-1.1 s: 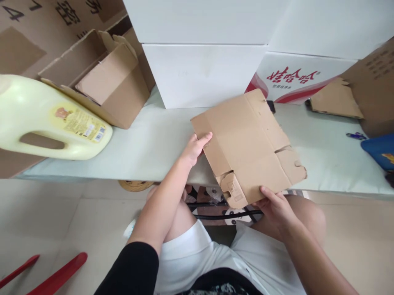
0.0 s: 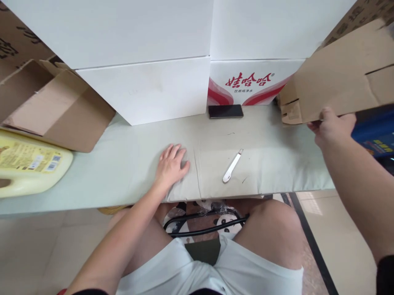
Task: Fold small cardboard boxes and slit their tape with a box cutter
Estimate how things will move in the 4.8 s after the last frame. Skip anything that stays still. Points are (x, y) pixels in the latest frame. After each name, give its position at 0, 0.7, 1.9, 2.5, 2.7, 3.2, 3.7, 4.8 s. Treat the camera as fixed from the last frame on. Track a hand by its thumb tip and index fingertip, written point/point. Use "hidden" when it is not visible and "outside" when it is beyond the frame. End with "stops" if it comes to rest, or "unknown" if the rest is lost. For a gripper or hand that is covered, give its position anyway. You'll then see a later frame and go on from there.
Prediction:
flattened brown cardboard box: (339, 78) (301, 108) stops
small brown cardboard box: (55, 107) (55, 107) (72, 113) (106, 156) (175, 145) (201, 152) (201, 150) (201, 155)
left hand: (186, 161)/(186, 151) (187, 161)/(186, 151) (48, 127)/(47, 121) (52, 192)/(57, 188) (129, 180)/(130, 173) (170, 166)/(168, 163) (167, 166)/(159, 139) (176, 144)/(164, 127)
right hand: (318, 112)/(331, 107) (256, 142)/(261, 139) (200, 194)/(200, 197) (207, 185)/(206, 187) (229, 160)/(227, 158) (231, 153)/(225, 141) (223, 156)/(222, 136) (233, 158)/(227, 143)

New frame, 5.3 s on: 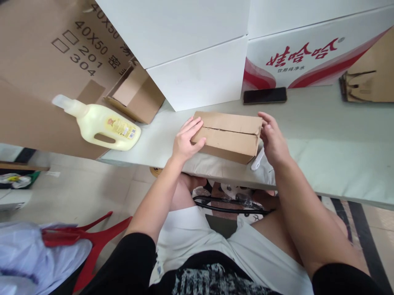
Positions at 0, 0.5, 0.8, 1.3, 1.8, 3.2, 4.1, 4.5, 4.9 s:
small brown cardboard box: (227, 135) (201, 118) (212, 122) (226, 135) (231, 134) (239, 140) stops
white box cutter: (258, 156) (258, 156) (258, 156) (258, 156) (262, 154) (283, 147) (275, 149) (273, 148) (277, 148)
left hand: (206, 140)/(204, 122) (175, 134)/(182, 131) (201, 144)/(213, 148) (199, 140)/(200, 140) (235, 143)/(229, 127) (240, 154)/(244, 141) stops
right hand: (264, 126)/(253, 113) (248, 130)/(238, 124) (232, 147)/(225, 127) (245, 139)/(240, 141) (256, 150)/(267, 144) (253, 135)/(251, 135) (251, 139)/(249, 138) stops

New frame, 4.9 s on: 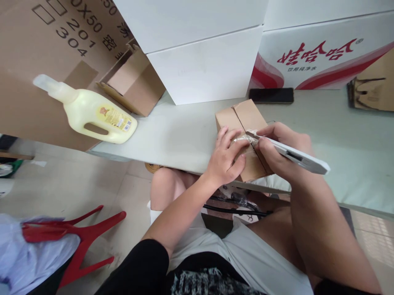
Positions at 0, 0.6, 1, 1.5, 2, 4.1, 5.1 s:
white box cutter: (289, 152) (293, 153) (296, 157) (296, 157) (293, 158) (348, 148) (282, 141)
right hand: (261, 140)/(258, 139) (261, 143)/(258, 141) (261, 145)/(260, 145) (261, 146)/(261, 146) (260, 149)/(257, 145) (310, 138)/(315, 134) (282, 147)/(279, 136)

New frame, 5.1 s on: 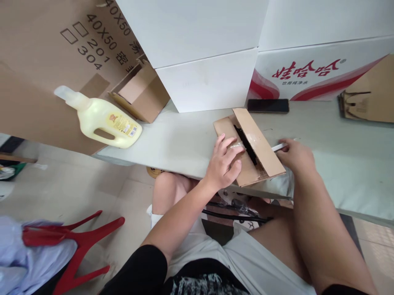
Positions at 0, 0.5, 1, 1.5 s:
small brown cardboard box: (249, 147) (242, 148) (231, 137) (234, 135)
white box cutter: (279, 147) (270, 151) stops
left hand: (240, 161)/(245, 151) (241, 161)/(239, 154) (201, 152)/(195, 140) (201, 154)/(197, 145)
right hand: (279, 153)/(276, 143) (278, 142)/(275, 133) (272, 140)/(268, 138) (274, 136)/(260, 126)

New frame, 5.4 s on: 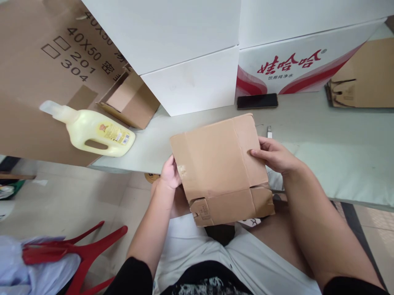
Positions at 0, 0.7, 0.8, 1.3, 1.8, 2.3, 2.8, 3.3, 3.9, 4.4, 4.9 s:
small brown cardboard box: (222, 170) (214, 143) (213, 141) (213, 131) (228, 113) (230, 122) outside outside (351, 89) (351, 89) hidden
small brown cardboard box: (130, 100) (130, 100) (130, 100) (130, 100) (130, 100) (130, 100) (130, 100) (130, 100) (130, 100) (133, 103) (145, 100)
left hand: (179, 151)/(188, 153) (179, 146)/(179, 145) (178, 146)/(179, 144) (178, 141)/(181, 139) (194, 127)/(197, 128) (190, 129)/(199, 129) (202, 134)/(207, 136) (202, 134)/(208, 135) (165, 124)/(170, 128) (135, 139)/(137, 142) (120, 143)/(127, 144)
right hand: (248, 151)/(240, 146) (275, 129)/(253, 140) (273, 133)/(251, 137) (257, 148)/(245, 144) (251, 151)/(247, 137) (242, 167)/(244, 170) (381, 183)/outside outside (245, 124)/(245, 129) (119, 123)/(113, 117) (113, 119)/(117, 112)

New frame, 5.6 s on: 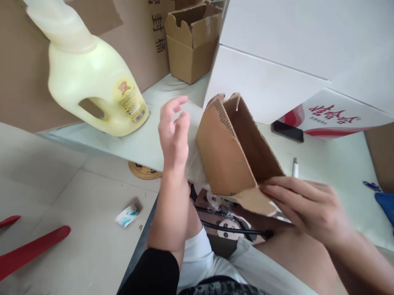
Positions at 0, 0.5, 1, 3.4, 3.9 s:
small brown cardboard box: (237, 152) (248, 160) (246, 155) (267, 173) (257, 176)
left hand: (188, 113)/(187, 101) (231, 136)/(221, 139) (237, 135)/(226, 121) (243, 163)/(233, 182) (273, 169)/(276, 155)
right hand: (274, 193)/(266, 193) (291, 202)/(279, 196) (272, 181)/(269, 168) (294, 156)/(304, 142) (288, 153)/(283, 140)

